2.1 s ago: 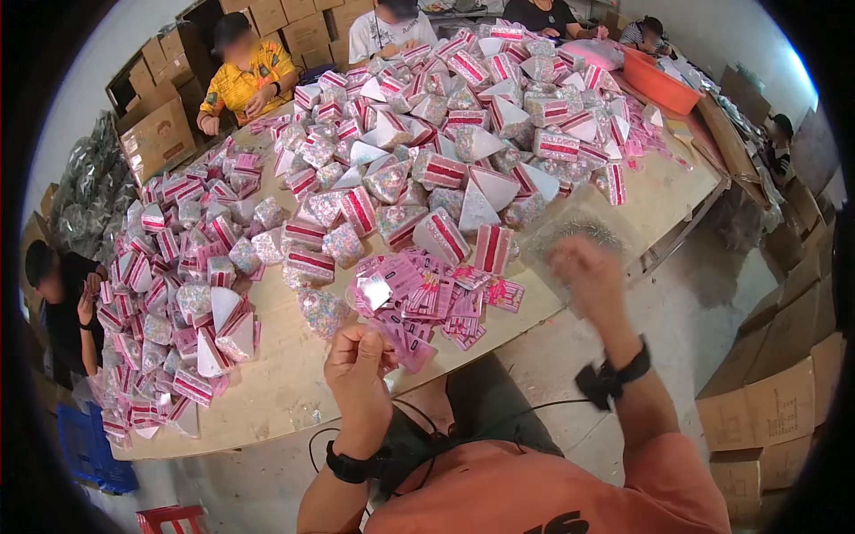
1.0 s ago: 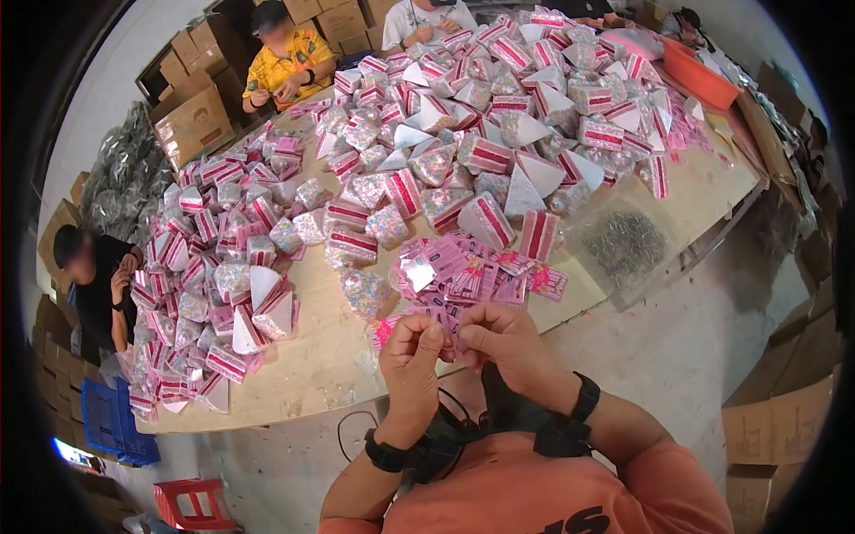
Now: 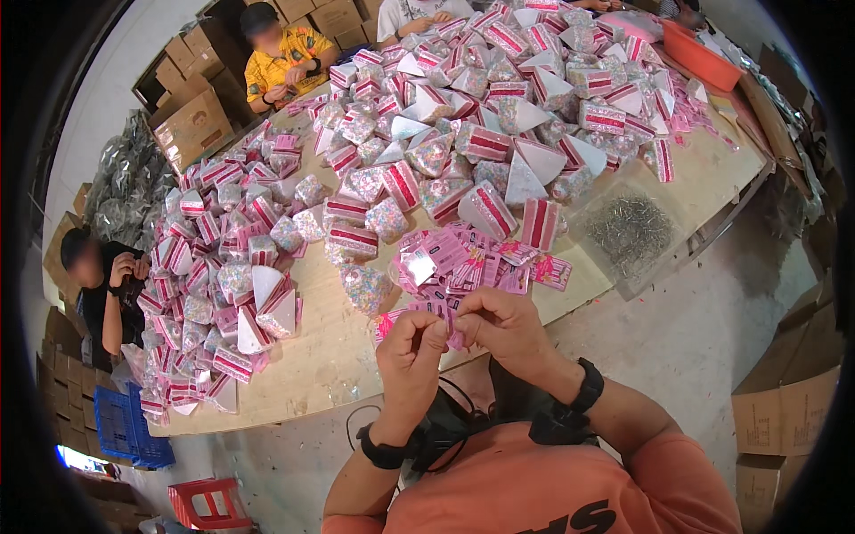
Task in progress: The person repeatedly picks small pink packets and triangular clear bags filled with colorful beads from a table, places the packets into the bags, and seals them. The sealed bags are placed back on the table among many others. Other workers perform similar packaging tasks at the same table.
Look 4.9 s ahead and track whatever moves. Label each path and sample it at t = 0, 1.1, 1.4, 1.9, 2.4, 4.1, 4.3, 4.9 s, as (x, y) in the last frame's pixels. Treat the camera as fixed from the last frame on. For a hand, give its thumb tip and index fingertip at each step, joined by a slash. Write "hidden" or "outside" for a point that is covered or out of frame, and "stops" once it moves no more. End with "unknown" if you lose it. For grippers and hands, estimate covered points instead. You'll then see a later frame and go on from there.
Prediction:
pink packet tag: (454, 334) (495, 384) hidden hidden hidden hidden hidden hidden
triangular bag with colorful beads: (366, 288) (366, 288) (366, 288) (366, 288) (370, 284) (306, 367) (307, 368) (316, 365)
left hand: (442, 324)/(440, 325) (447, 353)/(440, 350) (453, 364)/(450, 374) (449, 363)/(455, 371) (373, 280)/(344, 276) (355, 376)/(302, 342) (357, 375)/(300, 345) (365, 370)/(300, 348)
right hand: (460, 325)/(458, 323) (455, 351)/(456, 357) (459, 376)/(451, 361) (465, 376)/(468, 370) (493, 352)/(492, 341) (356, 384)/(348, 375) (356, 383)/(350, 375) (368, 376)/(368, 370)

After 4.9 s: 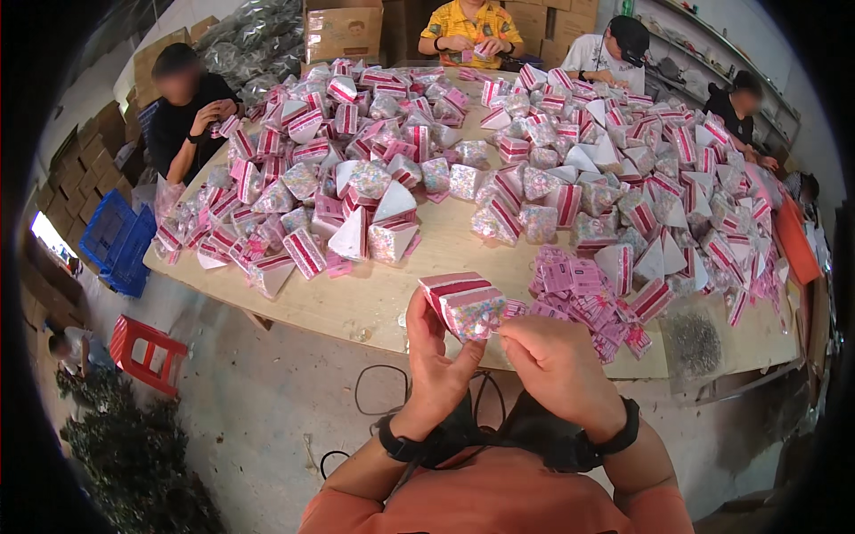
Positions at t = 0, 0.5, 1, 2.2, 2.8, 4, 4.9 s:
triangular bag with colorful beads: (465, 306) (468, 308) (469, 310) (341, 271) (340, 275) (336, 282) (345, 280)
left hand: (485, 335)/(435, 281) (486, 339)/(437, 282) (480, 339)/(442, 287) (355, 293)/(317, 266) (350, 298)/(318, 270) (339, 293)/(302, 273) (472, 293)/(469, 292)
right hand: (510, 342)/(509, 337) (513, 339)/(507, 332) (500, 339)/(507, 333) (757, 291)/(785, 220) (714, 307)/(730, 239) (682, 351)/(684, 335) (720, 322)/(722, 326)

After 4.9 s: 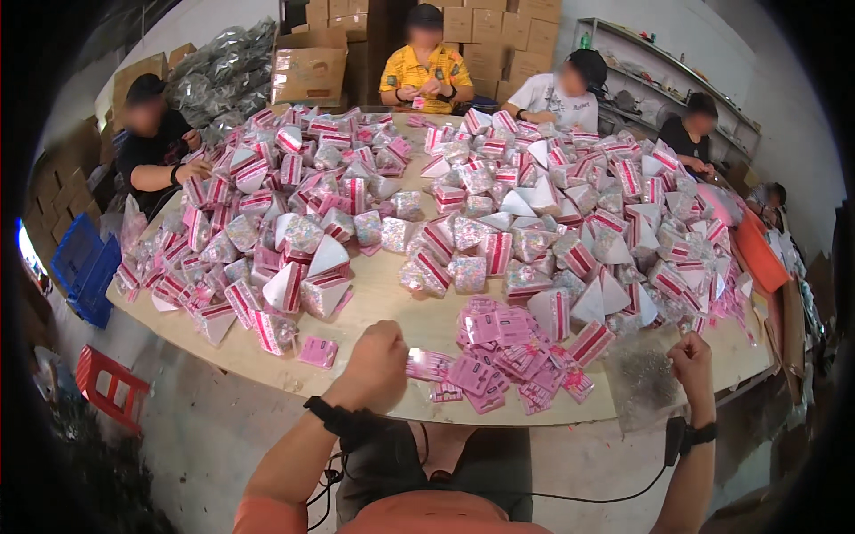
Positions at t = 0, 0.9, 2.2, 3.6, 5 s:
pink packet tag: (426, 364) (423, 358) (434, 360) (472, 379) (479, 388)
left hand: (401, 344)/(398, 343) (385, 336)/(384, 327) (395, 344)/(393, 335) (425, 359)/(424, 347) (449, 396)/(460, 371)
right hand: (673, 353)/(676, 356) (659, 364)/(658, 362) (659, 358)/(661, 361) (563, 373)/(562, 373) (471, 391)/(475, 385)

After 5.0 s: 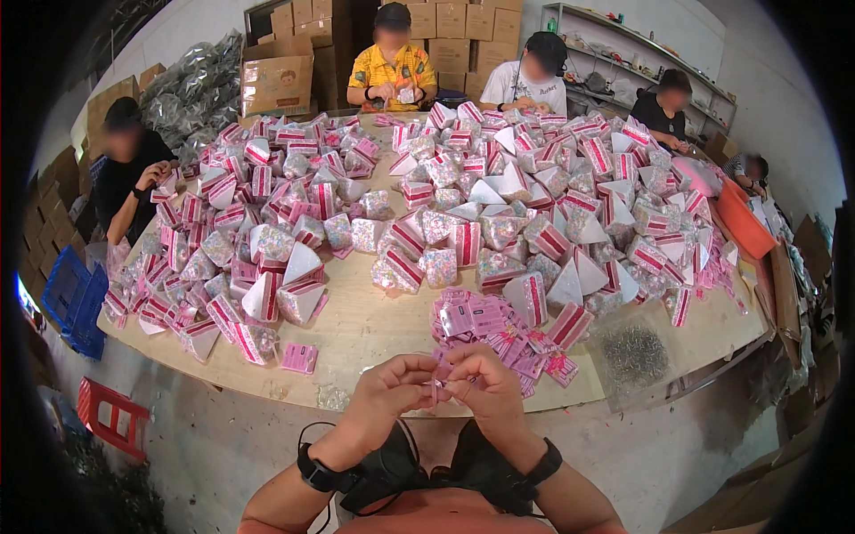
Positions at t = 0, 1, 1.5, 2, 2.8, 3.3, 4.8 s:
pink packet tag: (440, 380) (431, 392) (432, 392) (445, 444) hidden hidden (511, 445)
left hand: (427, 391)/(437, 365) (418, 386)/(422, 372) (418, 374)/(411, 372) (425, 418)/(440, 379) (430, 396)/(424, 399) (415, 389)/(413, 399) (392, 405)/(386, 375)
right hand: (449, 385)/(452, 379) (440, 388)/(442, 378) (441, 377)/(432, 372) (435, 399)/(431, 411) (431, 408)/(431, 398) (429, 413)/(429, 410) (518, 407)/(508, 402)

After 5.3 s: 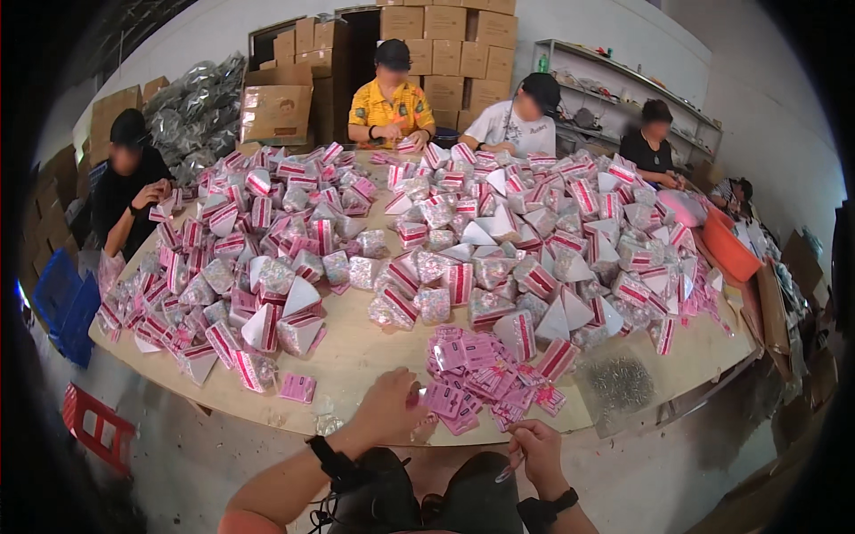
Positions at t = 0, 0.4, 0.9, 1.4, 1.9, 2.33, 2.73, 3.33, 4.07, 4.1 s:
triangular bag with colorful beads: (393, 310) (394, 311) (391, 317) (368, 368) (355, 399) (347, 406) (348, 408) (352, 408) (366, 407) (366, 407)
left hand: (421, 404)/(410, 373) (378, 323)/(385, 290) (382, 336)/(384, 296) (347, 363)/(372, 355) (370, 426)/(364, 379) (370, 440)/(353, 381) (375, 443)/(349, 381) (380, 440)/(348, 381) (391, 432)/(358, 380) (391, 432)/(359, 380)
right hand: (518, 431)/(511, 428) (517, 432)/(510, 430) (517, 432)/(511, 430) (512, 432)/(504, 429) (401, 440)/(395, 426) (386, 448)/(384, 435) (390, 447)/(386, 438) (399, 444)/(395, 439) (403, 430)/(401, 422) (404, 428)/(404, 420)

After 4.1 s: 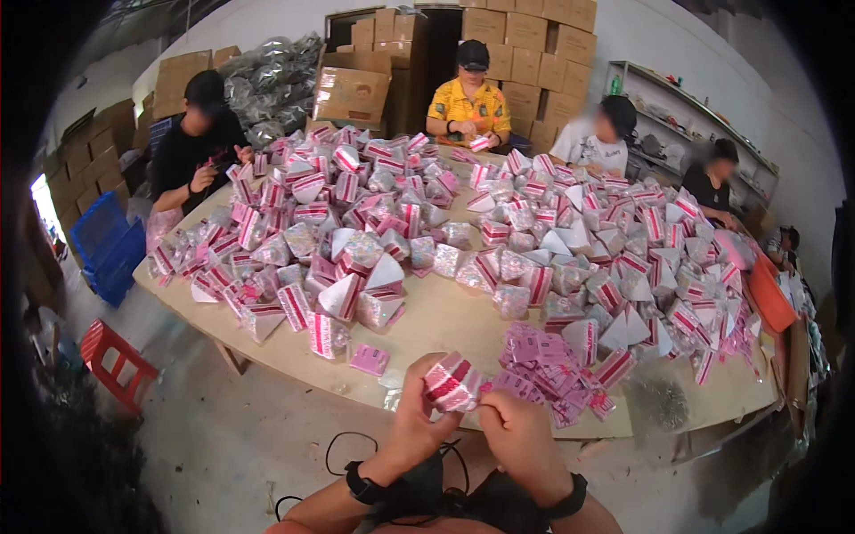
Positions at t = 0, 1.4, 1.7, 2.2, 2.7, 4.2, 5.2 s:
triangular bag with colorful beads: (327, 336) (301, 304) stops
triangular bag with colorful beads: (453, 383) (343, 325) (341, 336) stops
pink packet tag: (487, 395) (487, 395) (487, 395) (487, 395) (489, 398) (497, 388) (515, 405)
left hand: (463, 412)/(445, 358) (357, 345)/(328, 299) (339, 349)/(315, 305) (343, 359)/(324, 319) (477, 417)/(483, 380) (483, 399)/(484, 358) (491, 421)/(492, 401)
right hand: (483, 408)/(483, 401) (661, 418)/(662, 411) (661, 404)/(661, 399) (671, 400)/(676, 398) (674, 394)/(677, 391) (642, 393)/(646, 394) (517, 405)/(517, 402)

